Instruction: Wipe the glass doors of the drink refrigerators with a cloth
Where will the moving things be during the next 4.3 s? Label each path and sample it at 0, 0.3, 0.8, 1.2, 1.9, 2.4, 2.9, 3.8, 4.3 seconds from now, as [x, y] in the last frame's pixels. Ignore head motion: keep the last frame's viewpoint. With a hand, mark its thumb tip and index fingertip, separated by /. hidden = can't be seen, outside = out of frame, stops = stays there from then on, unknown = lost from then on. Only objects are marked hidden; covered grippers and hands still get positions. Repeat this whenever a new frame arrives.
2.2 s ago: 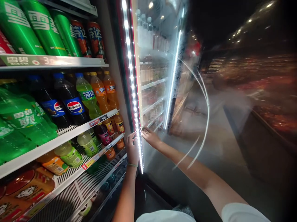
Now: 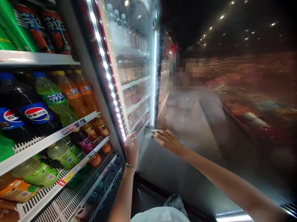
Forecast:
folded pale cleaning cloth: [155, 133] [157, 131] [173, 141] [180, 142] [207, 136] [197, 144] [232, 158] [262, 170] outside
left hand: [135, 138]/[136, 133] [141, 137]/[143, 132] [154, 137]/[157, 131] [159, 138]/[161, 132] [175, 143]/[179, 137] [178, 144]/[182, 137] [200, 147]/[205, 141] [229, 159]/[231, 147] [227, 156]/[227, 144]
right hand: [158, 133]/[151, 132] [164, 131]/[159, 129] [177, 140]/[171, 139] [184, 143]/[179, 142] [209, 146]/[206, 140] [205, 149]/[202, 143] [236, 161]/[233, 154] [255, 179]/[270, 165] [281, 180]/outside

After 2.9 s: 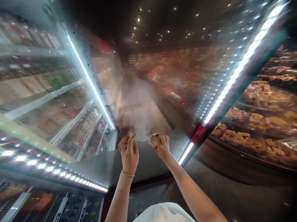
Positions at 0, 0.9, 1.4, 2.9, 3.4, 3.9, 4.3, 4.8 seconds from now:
folded pale cleaning cloth: [155, 138] [171, 135] [182, 131] [188, 96] [171, 100] [163, 115] [156, 108] [153, 115]
left hand: [134, 143]/[135, 136] [152, 141]/[150, 132] [150, 140]/[148, 132] [156, 130]/[157, 120] [155, 129]/[156, 118] [146, 133]/[145, 123] [146, 133]/[144, 122] [136, 135]/[132, 125]
right hand: [158, 138]/[155, 135] [171, 142]/[172, 130] [179, 136]/[183, 127] [182, 114]/[186, 100] [177, 115]/[173, 103] [170, 122]/[164, 114] [164, 118]/[156, 110] [159, 119]/[148, 113]

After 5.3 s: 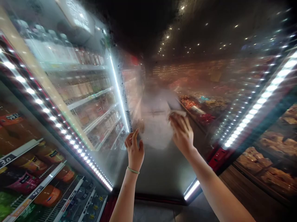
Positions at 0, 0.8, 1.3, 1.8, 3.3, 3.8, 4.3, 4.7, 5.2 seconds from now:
folded pale cleaning cloth: [176, 116] [157, 129] [154, 120] [145, 109] [125, 126] [119, 128] [102, 117] [103, 123] [96, 108]
left hand: [141, 140]/[139, 130] [122, 141]/[121, 131] [113, 139]/[113, 129] [111, 139]/[110, 130] [100, 143]/[96, 135] [116, 140]/[117, 135] [100, 121]/[100, 118] [102, 123]/[105, 121] [97, 111]/[98, 109]
right hand: [172, 126]/[165, 116] [157, 136]/[148, 128] [150, 130]/[143, 121] [141, 124]/[133, 114] [126, 135]/[118, 130] [131, 134]/[124, 133] [136, 134]/[134, 127] stops

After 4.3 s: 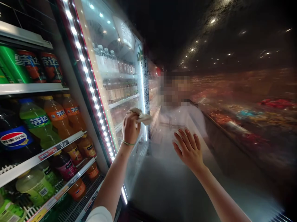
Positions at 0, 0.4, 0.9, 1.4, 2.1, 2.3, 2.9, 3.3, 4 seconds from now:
folded pale cleaning cloth: [142, 117] [141, 124] [138, 108] [133, 97] [138, 100] [143, 95] [129, 106] [139, 115] [143, 88]
left hand: [139, 121]/[140, 118] [140, 124]/[143, 123] [139, 111]/[140, 109] [137, 104]/[139, 100] [138, 100]/[140, 98] [142, 99]/[146, 96] [129, 106]/[130, 105] [137, 115]/[139, 113] [145, 95]/[147, 92]
right hand: [174, 141]/[175, 133] [173, 141]/[175, 133] [173, 141]/[175, 133] [166, 124]/[165, 113] [161, 118]/[162, 105] [161, 117]/[162, 105] [162, 118]/[162, 105] [162, 118]/[162, 106] [184, 119]/[190, 105]

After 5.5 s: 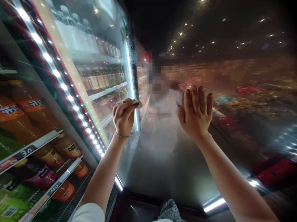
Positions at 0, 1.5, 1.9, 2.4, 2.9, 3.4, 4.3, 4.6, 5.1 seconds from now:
folded pale cleaning cloth: [134, 104] hidden [123, 131] [133, 146] [135, 145] [130, 146] [145, 135] [150, 130] [159, 116]
right hand: [179, 108]/[185, 89] [150, 135]/[143, 129] [150, 135]/[144, 128] [151, 135]/[144, 128] [151, 135]/[144, 128] [152, 136]/[145, 129] [177, 154]/[173, 150] [175, 157]/[168, 152] [176, 157]/[169, 153]

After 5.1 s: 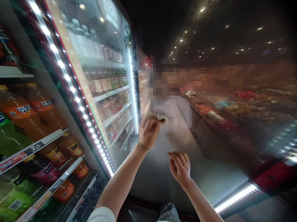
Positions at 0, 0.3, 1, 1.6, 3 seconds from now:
folded pale cleaning cloth: [158, 118] [124, 99] [160, 146] [156, 137] [182, 92]
left hand: [154, 121]/[156, 120] [131, 106]/[132, 105] [159, 144]/[160, 144] [157, 139]/[159, 139] [185, 104]/[188, 100]
right hand: [173, 158]/[167, 154] [178, 158]/[172, 152] [183, 159]/[179, 155] [192, 165]/[187, 160] [233, 178]/[227, 173]

